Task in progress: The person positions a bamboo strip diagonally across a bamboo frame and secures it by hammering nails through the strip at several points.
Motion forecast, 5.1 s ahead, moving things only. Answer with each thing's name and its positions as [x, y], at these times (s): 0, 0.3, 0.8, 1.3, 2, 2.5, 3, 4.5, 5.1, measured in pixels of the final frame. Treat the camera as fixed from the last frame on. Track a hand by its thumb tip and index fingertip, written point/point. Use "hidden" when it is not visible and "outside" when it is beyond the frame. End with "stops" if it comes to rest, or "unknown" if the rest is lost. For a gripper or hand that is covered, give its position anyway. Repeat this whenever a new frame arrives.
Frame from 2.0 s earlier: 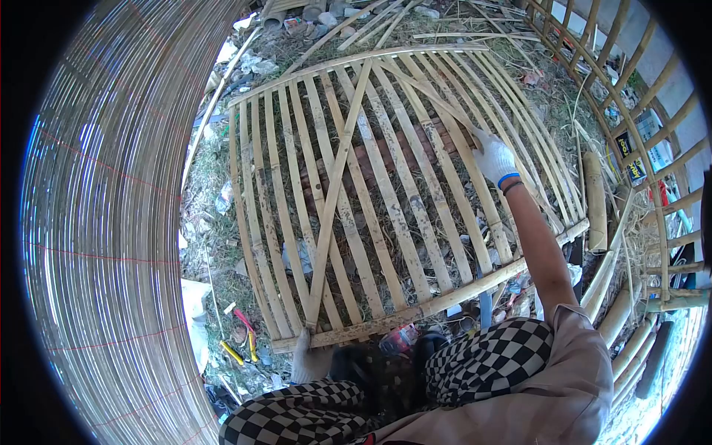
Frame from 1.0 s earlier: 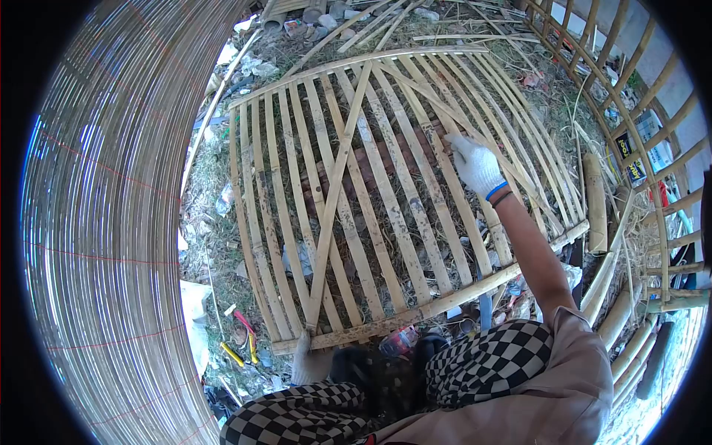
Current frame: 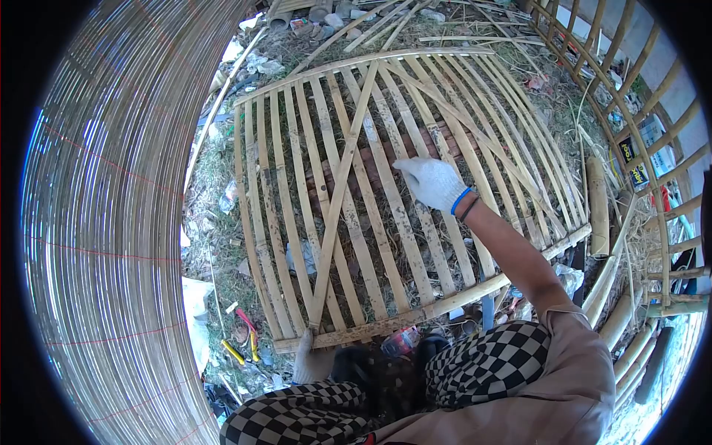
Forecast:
long flat bamboo strip: [339, 187] [339, 188] [339, 187] [339, 186] [340, 184] [340, 184] [341, 182] [346, 166] [344, 170]
left hand: [306, 333]/[317, 322] [304, 333]/[317, 319] [303, 332]/[317, 319] [304, 330]/[318, 322] [306, 331]/[318, 322] [308, 331]/[320, 320] [319, 357]/[325, 352] [347, 183]/[342, 171] [348, 184]/[339, 179]
right hand: [409, 174]/[397, 163] [391, 186]/[381, 175] [374, 211]/[366, 206] [374, 211]/[366, 204] [376, 211]/[367, 204] [377, 213]/[368, 205] [378, 214]/[368, 206] [395, 223]/[393, 205] [395, 223]/[393, 207]

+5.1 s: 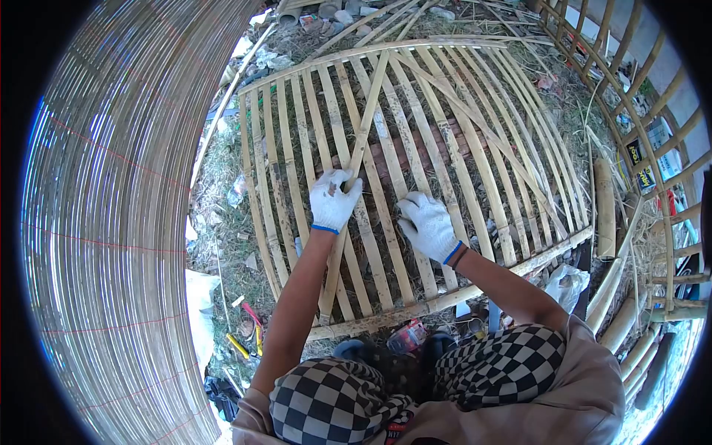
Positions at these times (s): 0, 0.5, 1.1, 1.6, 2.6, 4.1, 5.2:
right hand: [404, 221]/[403, 205] [404, 223]/[402, 207] [405, 222]/[402, 206] [404, 221]/[402, 205] [382, 250]/[375, 233] [400, 257]/[397, 234] [489, 195]/[500, 175]

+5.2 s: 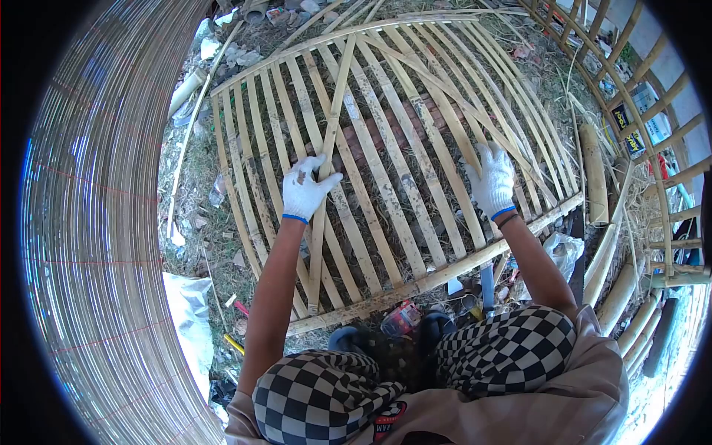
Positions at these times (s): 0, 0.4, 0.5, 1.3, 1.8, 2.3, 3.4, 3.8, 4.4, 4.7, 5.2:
long flat bamboo strip: [327, 156] [328, 156] [328, 156] [328, 156] [327, 156] [327, 157] [322, 160] [320, 164] stops
left hand: [339, 176]/[320, 160] [339, 176]/[320, 160] [338, 176]/[320, 160] [339, 175]/[321, 159] [338, 175]/[321, 158] [339, 174]/[323, 159] [331, 175]/[320, 171] [324, 180]/[316, 169] stops
right hand: [471, 166]/[480, 145] [471, 165]/[482, 144] [469, 167]/[478, 146] [455, 178]/[457, 162] [428, 193]/[429, 167] [412, 208]/[407, 180] [379, 259]/[364, 230] [377, 257]/[364, 231] [373, 252]/[361, 229] [347, 294]/[323, 266] [326, 326]/[299, 303]

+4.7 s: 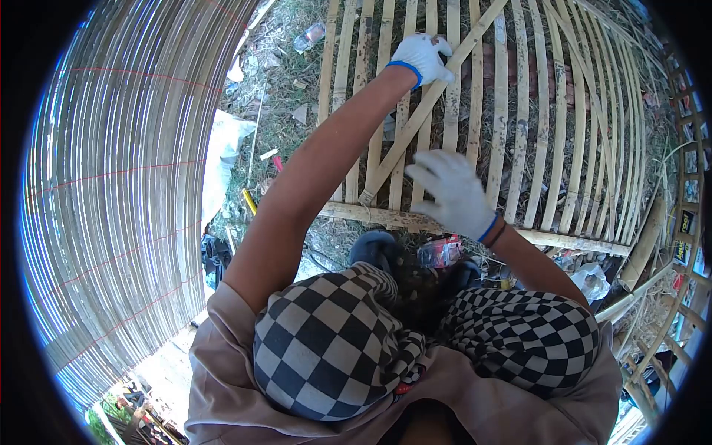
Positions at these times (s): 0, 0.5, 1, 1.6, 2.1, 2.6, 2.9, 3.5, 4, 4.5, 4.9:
long flat bamboo strip: [448, 70] [451, 71] [453, 69] [468, 65] [470, 60] stops
left hand: [451, 78]/[445, 55] [454, 78]/[449, 52] [461, 77]/[451, 56] [473, 70]/[468, 67] [470, 69]/[470, 51] [473, 72]/[474, 57] [474, 71]/[476, 60] [475, 74]/[474, 61] [476, 77]/[468, 61] [476, 77]/[469, 67] [475, 76]/[465, 70]
right hand: [421, 208]/[415, 167] [378, 230]/[364, 193] [381, 231]/[368, 195] [394, 234]/[377, 195] [521, 222]/[542, 207] [558, 301]/[568, 298] [596, 289]/[599, 286] [600, 275]/[600, 278] [611, 286]/[604, 288] [632, 232]/[629, 224] [525, 80]/[514, 76]

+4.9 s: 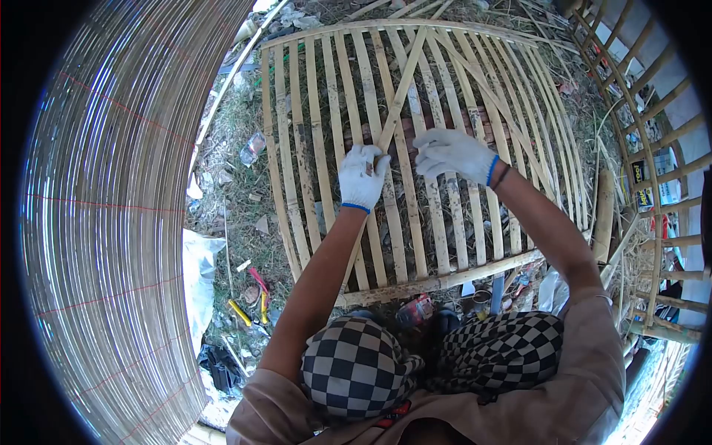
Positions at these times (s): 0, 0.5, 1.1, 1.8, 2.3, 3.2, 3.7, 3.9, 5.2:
yellow-handled hammer: [506, 331] [506, 331] [506, 331] [506, 331] [506, 331] [506, 331] [500, 340] [512, 346] [412, 164]
right hand: [427, 151]/[418, 149] [383, 143]/[378, 135] [390, 144]/[386, 145] [385, 143]/[385, 142] [504, 195]/[507, 185] [493, 342]/[501, 333] [499, 356]/[504, 354] [515, 363]/[521, 362] [428, 208]/[431, 170]

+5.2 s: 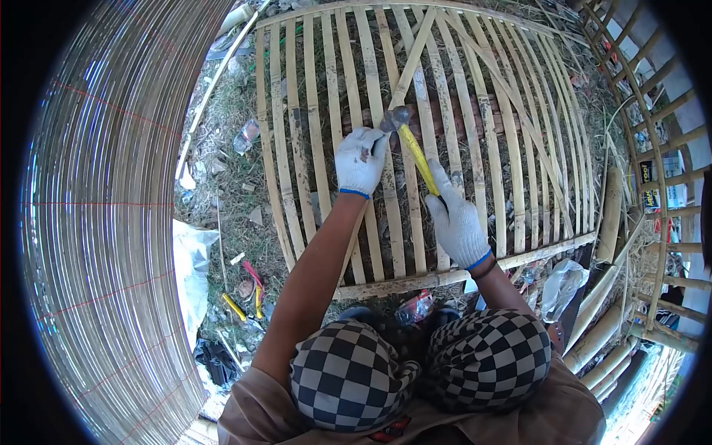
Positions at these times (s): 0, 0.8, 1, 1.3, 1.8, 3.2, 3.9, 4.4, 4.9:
yellow-handled hammer: [415, 152] [422, 138] [420, 145] [411, 153] [417, 145] [428, 150] [410, 159] [416, 153] [422, 143]
left hand: [384, 136]/[381, 136] [385, 135]/[383, 132] [387, 137]/[385, 134] [386, 136]/[384, 134] [386, 138]/[383, 135] [388, 137]/[385, 132] [388, 139]/[383, 138] [380, 142]/[380, 145] [395, 145]/[380, 128]

